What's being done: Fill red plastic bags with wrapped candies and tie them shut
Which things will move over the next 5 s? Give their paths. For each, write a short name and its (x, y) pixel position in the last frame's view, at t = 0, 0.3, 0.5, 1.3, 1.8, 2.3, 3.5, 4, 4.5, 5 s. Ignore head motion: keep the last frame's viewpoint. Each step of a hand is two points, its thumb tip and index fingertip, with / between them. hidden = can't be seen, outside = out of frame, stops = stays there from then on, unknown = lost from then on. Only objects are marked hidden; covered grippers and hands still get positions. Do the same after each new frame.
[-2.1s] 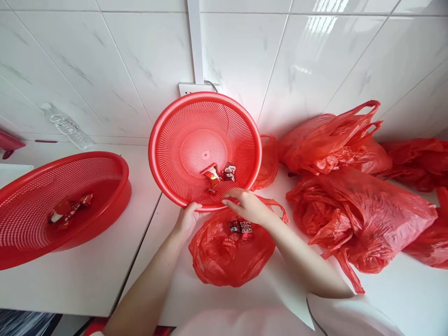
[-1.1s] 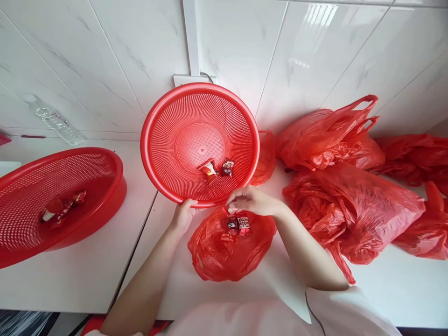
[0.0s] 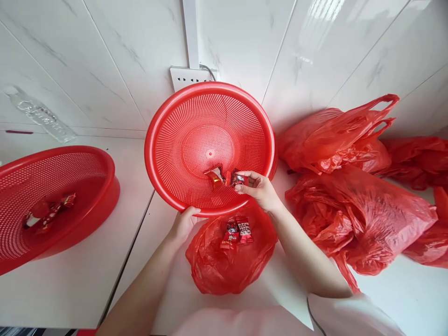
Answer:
red plastic colander basket: (210, 149) (205, 147) (203, 146) (211, 148) (213, 148) (204, 145) (191, 146) stops
dark red wrapped candy: (238, 179) (237, 185) (235, 192) (257, 239) stops
red and white wrapped candy: hidden (232, 174) (231, 173) (234, 176) (230, 203) (236, 204) (236, 233) stops
large red and gold candy packet: (215, 177) (212, 176) (211, 174) (214, 176) (209, 193) (209, 190) (232, 189) (232, 192) (235, 184) (233, 189)
left hand: (201, 208)/(209, 203) (199, 207)/(206, 201) (198, 206)/(204, 200) (202, 209)/(209, 202) (202, 208)/(208, 199) (197, 206)/(202, 197) (192, 202)/(194, 195) (192, 202)/(194, 195) (193, 203)/(194, 196) (192, 203)/(195, 200)
right hand: (237, 188)/(237, 174) (236, 194)/(236, 182) (235, 201)/(234, 191) (236, 195)/(231, 193) (228, 216)/(221, 206) (235, 207)/(231, 206) (231, 191)/(225, 188) (234, 188)/(227, 190) (241, 174)/(230, 183) (229, 195)/(224, 193)

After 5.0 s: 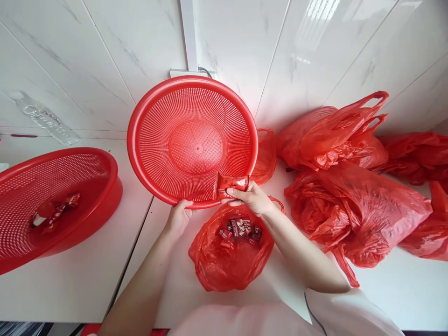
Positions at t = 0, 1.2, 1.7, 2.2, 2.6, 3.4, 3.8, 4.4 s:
red plastic colander basket: (193, 143) (194, 144) (197, 136) (249, 50) (278, 49) hidden outside (5, 227)
red plastic colander basket: (55, 204) (55, 204) (55, 204) (22, 219) (61, 189) (147, 167) (174, 160) (174, 160)
large red and gold candy packet: (232, 186) (240, 232) (241, 251) stops
large red and gold candy packet: hidden hidden (41, 216) (32, 223) (68, 198) (145, 172) (165, 165) (165, 165)
left hand: (193, 200)/(195, 197) (193, 200)/(196, 197) (187, 198)/(201, 194) (122, 197)/(84, 196) (127, 194)/(118, 189) unknown
right hand: (228, 191)/(223, 190) (252, 233)/(232, 226) (242, 197)/(244, 179) (268, 187)/(286, 161) (290, 175)/(306, 152) (171, 301)/(171, 246) (90, 313)/(106, 260) (191, 241)/(176, 229)

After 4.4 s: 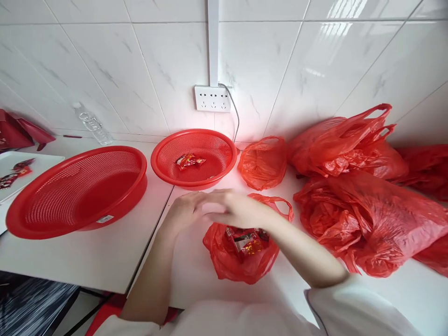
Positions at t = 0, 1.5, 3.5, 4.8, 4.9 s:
red plastic bag: (242, 245) (248, 209) (249, 204) hidden hidden
right hand: (208, 220)/(196, 210) (271, 168)/(267, 162) unknown

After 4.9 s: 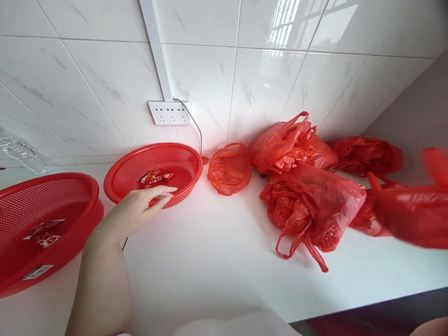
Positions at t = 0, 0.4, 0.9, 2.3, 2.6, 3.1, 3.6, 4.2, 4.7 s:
red plastic colander basket: (153, 175) (153, 175) (153, 175) (153, 175) (153, 175) (153, 175) (153, 175) (153, 175) (154, 158)
red plastic bag: (229, 169) (229, 169) (229, 169) (220, 233) (215, 226) (206, 235) (206, 226) (195, 228) (195, 228)
large red and gold candy packet: (152, 178) (152, 178) (152, 178) (152, 178) (152, 178) (152, 178) (152, 178) (152, 178) (164, 167)

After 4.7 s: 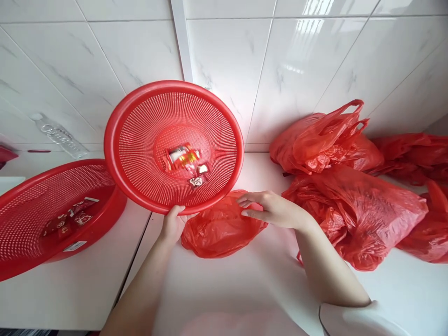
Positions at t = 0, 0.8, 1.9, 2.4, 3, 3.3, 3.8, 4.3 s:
red plastic colander basket: (174, 147) (198, 156) (200, 157) (201, 156) (181, 150) (166, 147) (219, 153) (205, 155)
large red and gold candy packet: (182, 157) (216, 194) (228, 196) (230, 193) (230, 205) (215, 222) stops
dark red dotted candy packet: hidden (211, 185) (211, 190) (210, 189) (198, 183) (192, 181) (217, 193) (219, 210)
small orange-red wrapped candy: hidden (195, 192) (197, 192) (197, 192) (187, 188) (181, 186) (205, 194) (205, 194)
left hand: (186, 205)/(188, 197) (201, 212)/(208, 201) (199, 211)/(207, 201) (200, 210)/(208, 201) (191, 205)/(196, 196) (185, 203)/(186, 189) (207, 216)/(212, 203) (202, 211)/(209, 200)
right hand: (245, 213)/(236, 205) (224, 207)/(216, 202) (239, 192)/(227, 188) (233, 196)/(234, 173) (229, 207)/(226, 200) (224, 214)/(218, 204) (220, 209)/(216, 190) (219, 215)/(213, 208)

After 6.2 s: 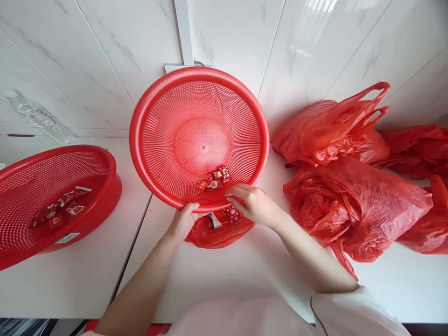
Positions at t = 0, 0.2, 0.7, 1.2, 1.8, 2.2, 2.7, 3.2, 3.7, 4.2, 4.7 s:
red plastic colander basket: (199, 140) (234, 145) (199, 134) (183, 133) (185, 133) (167, 135) (222, 139) (190, 134) (177, 132) hidden hidden
small orange-red wrapped candy: (203, 185) (211, 187) (232, 191) (233, 185) (239, 184) (234, 200) hidden hidden hidden hidden hidden
dark red and white wrapped candy: (213, 185) (213, 184) (212, 184) (205, 180) (205, 181) (199, 177) (222, 190) (227, 190) (231, 193) hidden hidden
left hand: (200, 202)/(208, 191) (214, 213)/(219, 197) (199, 202)/(205, 188) (191, 198)/(193, 183) (191, 198)/(194, 184) (186, 194)/(186, 179) (207, 209)/(213, 194) (195, 200)/(203, 191) (188, 197)/(192, 190) unknown
right hand: (231, 199)/(223, 197) (224, 204)/(216, 186) (231, 193)/(224, 184) (233, 185)/(229, 187) (233, 194)/(232, 192) (241, 200)/(235, 202) (226, 204)/(220, 186) (231, 196)/(223, 189) (237, 197)/(229, 193) (226, 305)/(192, 280) (223, 233)/(214, 217)

